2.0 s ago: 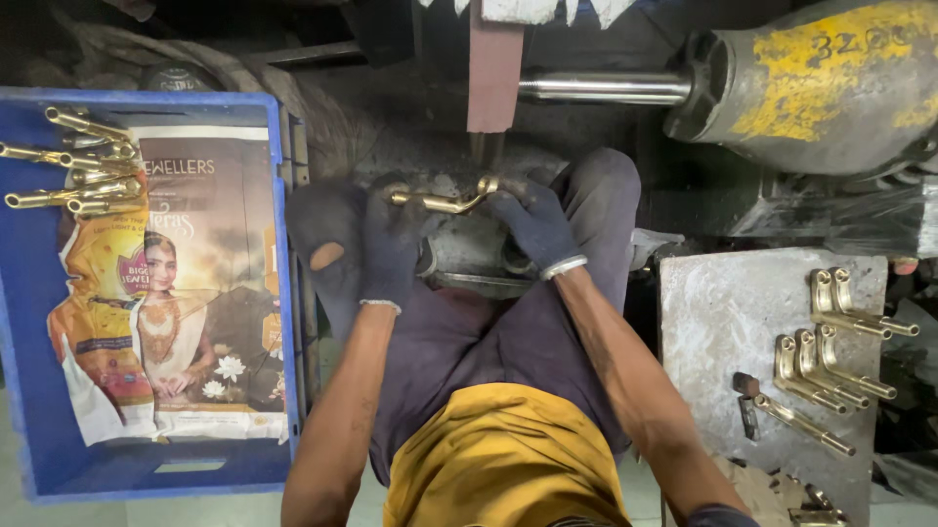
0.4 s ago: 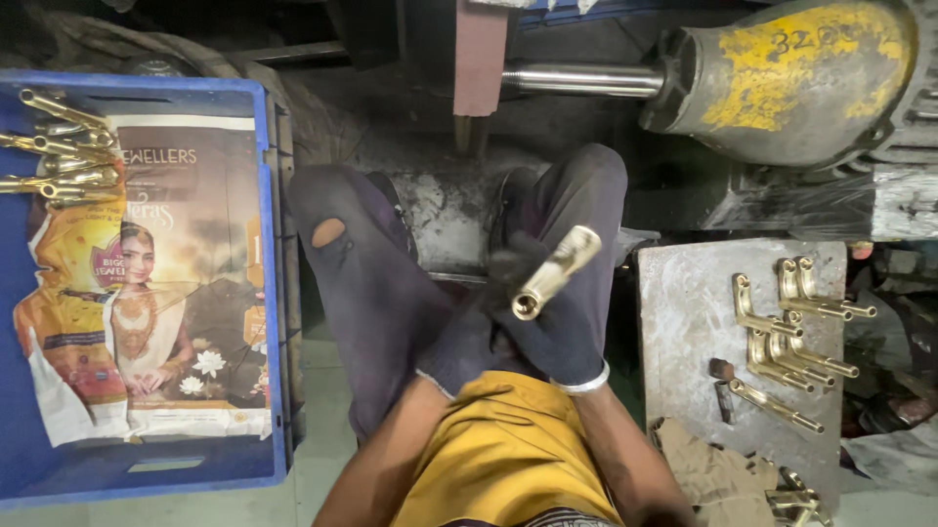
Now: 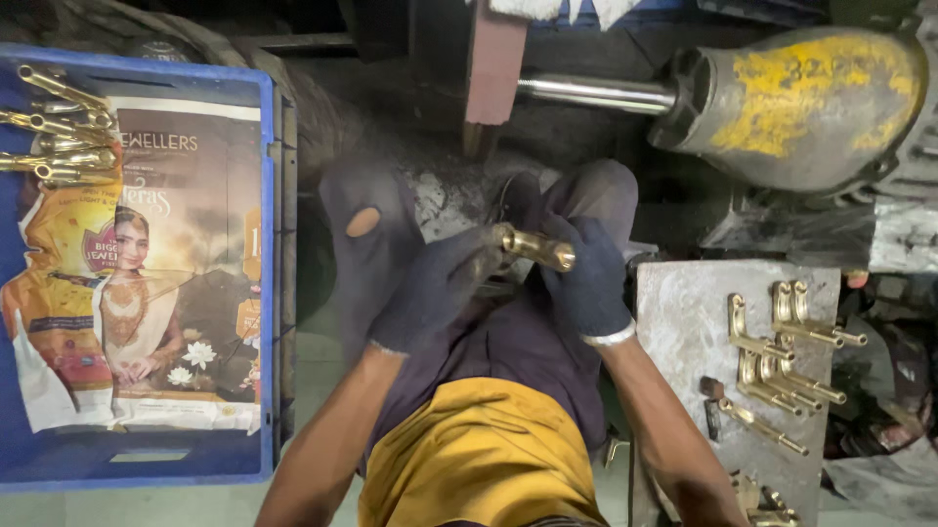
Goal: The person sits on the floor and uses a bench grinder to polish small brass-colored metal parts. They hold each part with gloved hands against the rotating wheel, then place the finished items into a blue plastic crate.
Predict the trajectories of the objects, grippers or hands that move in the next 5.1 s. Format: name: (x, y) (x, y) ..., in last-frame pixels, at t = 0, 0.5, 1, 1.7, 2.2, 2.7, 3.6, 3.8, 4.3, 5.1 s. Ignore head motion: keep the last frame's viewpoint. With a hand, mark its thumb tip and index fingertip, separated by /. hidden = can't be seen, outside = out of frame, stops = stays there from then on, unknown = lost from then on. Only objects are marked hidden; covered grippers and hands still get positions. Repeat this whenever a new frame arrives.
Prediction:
brass lever handle: (533, 247) (500, 161) (498, 168) (509, 237) (475, 197) (471, 173) (474, 174) (475, 169) (522, 252) (481, 174)
left hand: (487, 258)/(500, 228) (473, 170)/(480, 174) (475, 168)/(481, 186) (481, 221)/(498, 209) (467, 169)/(477, 173) (460, 152)/(467, 161) (462, 161)/(476, 160) (463, 156)/(471, 157) (478, 248)/(497, 219) (438, 186)/(450, 184)
right hand: (542, 259)/(547, 219) (510, 181)/(511, 146) (498, 189)/(498, 166) (478, 299)/(470, 284) (439, 215)/(446, 219) (444, 193)/(449, 196) (457, 199)/(463, 202) (456, 194)/(461, 194) (520, 282)/(526, 246) (481, 196)/(478, 189)

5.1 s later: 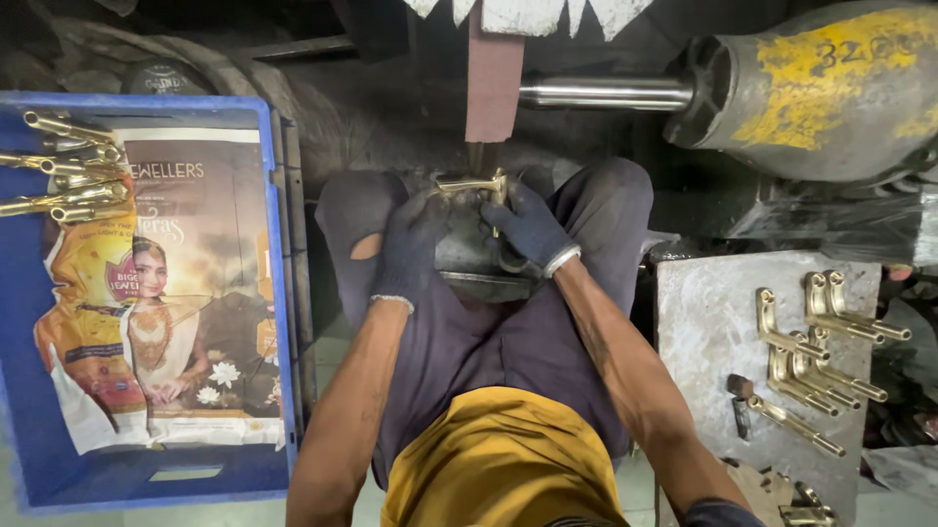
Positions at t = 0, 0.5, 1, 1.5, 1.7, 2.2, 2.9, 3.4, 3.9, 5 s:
brass lever handle: (484, 186) (488, 186) (539, 267) (495, 201) (483, 175) (467, 171) (557, 281) (586, 291) (583, 299) (531, 292)
short steel rod: (742, 419) (742, 419) (742, 419) (742, 419) (742, 419) (742, 419) (742, 419) hidden hidden (621, 288)
left hand: (440, 201)/(453, 198) (451, 211)/(450, 187) (492, 275)/(491, 252) (468, 227)/(463, 194) (452, 212)/(449, 190) (453, 211)/(443, 191) (517, 282)/(523, 257) (547, 301)/(551, 277) (544, 316)/(543, 293) (500, 315)/(503, 286)
right hand: (485, 208)/(481, 201) (489, 207)/(483, 201) (507, 317)/(518, 269) (550, 239)/(556, 182) (534, 208)/(540, 161) (515, 190)/(513, 155) (655, 311)/(677, 279) (723, 401)/(731, 397) (741, 411)/(753, 411) (618, 333)/(621, 288)

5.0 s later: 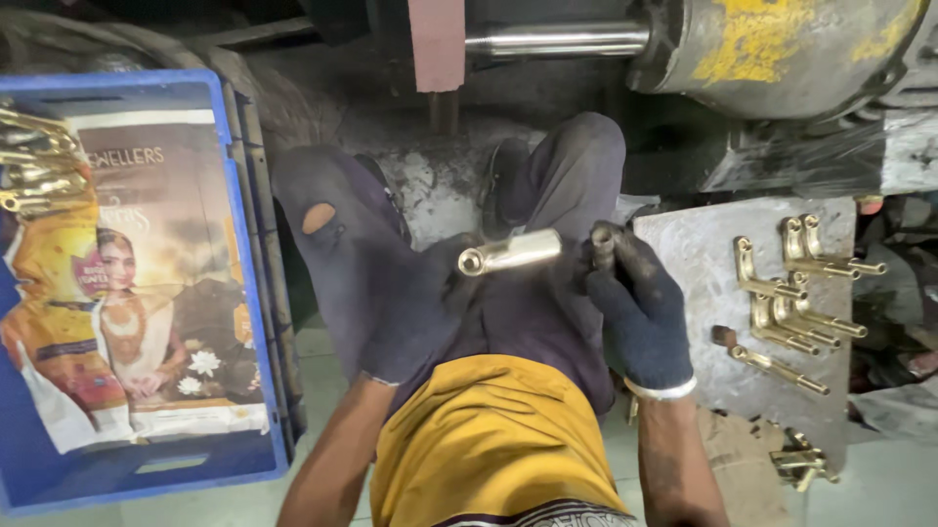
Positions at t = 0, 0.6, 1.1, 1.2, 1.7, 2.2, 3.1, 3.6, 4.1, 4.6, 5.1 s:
brass lever handle: (509, 253) (499, 255) (454, 160) (448, 153) (438, 143) (439, 143) (480, 257) (460, 199) (436, 152) (445, 147) (455, 146)
short steel rod: (602, 249) (603, 251) (524, 173) (518, 165) (506, 151) (504, 146) (527, 256) (519, 193) (474, 147) (487, 142) (507, 140)
left hand: (479, 278)/(480, 249) (461, 267)/(465, 233) (434, 193)/(428, 171) (434, 187)/(424, 172) (428, 182)/(417, 162) (429, 184)/(421, 175) (457, 279)/(465, 233) (394, 207)/(398, 181) (383, 160)/(386, 145) (394, 153)/(398, 140) (403, 150)/(407, 141)
right hand: (598, 286)/(598, 239) (588, 274)/(583, 244) (522, 174)/(519, 158) (517, 166)/(511, 152) (505, 146)/(498, 141) (498, 143)/(495, 142) (565, 274)/(547, 243) (531, 203)/(523, 183) (487, 151)/(483, 141) (494, 142)/(489, 142) (503, 142)/(498, 141)

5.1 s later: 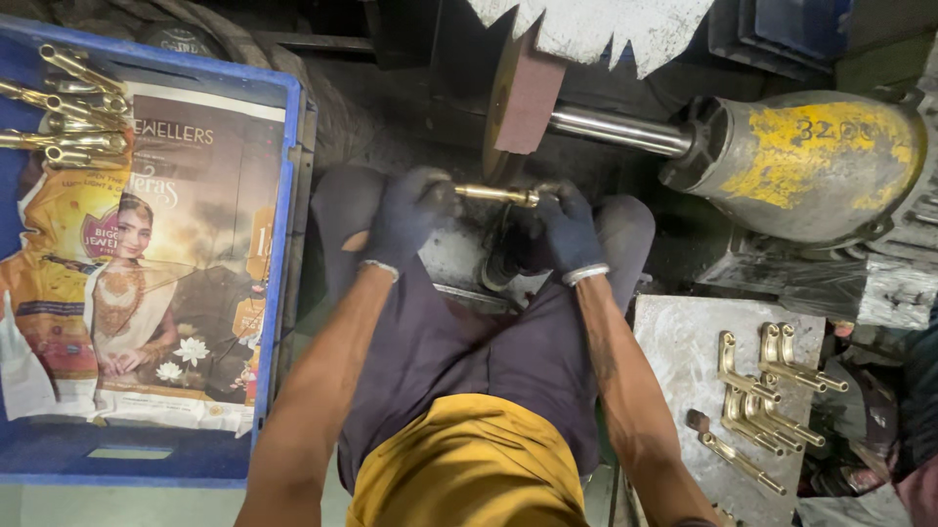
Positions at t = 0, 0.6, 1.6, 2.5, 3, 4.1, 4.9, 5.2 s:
short steel rod: (547, 199) (526, 198) (543, 200) (546, 199) (522, 195) (527, 197) (515, 192) (532, 198)
right hand: (540, 198)/(535, 196) (541, 193)/(539, 204) (545, 198)/(545, 193) (546, 195)/(548, 190) (530, 184)/(529, 193) (538, 192)/(539, 190) (526, 183)/(525, 187) (545, 187)/(542, 193)

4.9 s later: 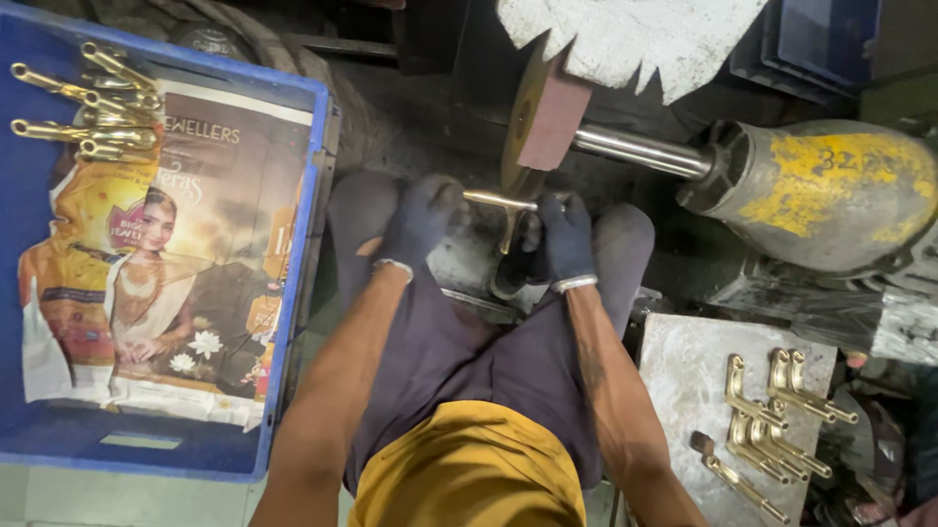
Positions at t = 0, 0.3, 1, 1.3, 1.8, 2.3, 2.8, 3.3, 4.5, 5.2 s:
brass lever handle: (501, 203) (517, 214) (499, 211) (514, 214) (483, 216) (547, 336) (393, 432) (35, 270) (36, 164) hidden
short steel rod: (533, 208) (549, 216) (533, 212) (547, 217) (522, 216) (557, 382) (502, 378) (493, 320) (484, 309) (601, 357)
left hand: (456, 188)/(463, 192) (479, 191)/(480, 198) (464, 184)/(467, 194) (479, 185)/(480, 197) (452, 184)/(454, 203) (552, 252)/(568, 238) (384, 357)/(387, 324) outside/(5, 263) outside (287, 205)/(295, 173)
right hand: (545, 200)/(544, 205) (564, 206)/(561, 212) (554, 201)/(548, 215) (569, 201)/(561, 225) (547, 197)/(534, 215) (539, 396)/(568, 374) (507, 379)/(514, 378) (513, 331)/(506, 332) (499, 323)/(500, 316) (599, 365)/(617, 356)

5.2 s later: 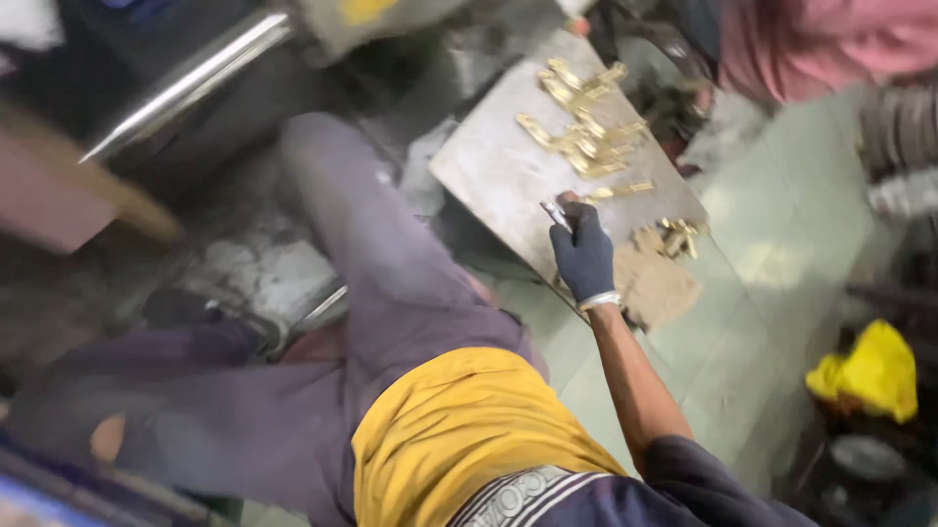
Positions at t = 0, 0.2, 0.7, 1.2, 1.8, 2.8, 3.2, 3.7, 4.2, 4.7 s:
short steel rod: (555, 217) (629, 262) (674, 296) (726, 334) stops
brass lever handle: (548, 139) (548, 139) (548, 139) (565, 270) (462, 202) (448, 158) (491, 233) (494, 246) (444, 202) (434, 181)
left hand: (183, 210)/(170, 174) (336, 243)/(343, 210) (472, 255)/(488, 223) (567, 273)/(570, 229) (422, 202)/(425, 171) (421, 165)/(432, 163) (492, 265)/(503, 235) (475, 284)/(472, 253) (421, 203)/(412, 192) (403, 163)/(400, 167)
right hand: (558, 225)/(571, 209) (624, 270)/(636, 261) (723, 286)/(760, 264) (641, 277)/(633, 266) (465, 216)/(483, 193) (437, 166)/(439, 157) (514, 253)/(510, 210) (537, 210)/(520, 191) (467, 197)/(453, 180) (441, 147)/(429, 151)

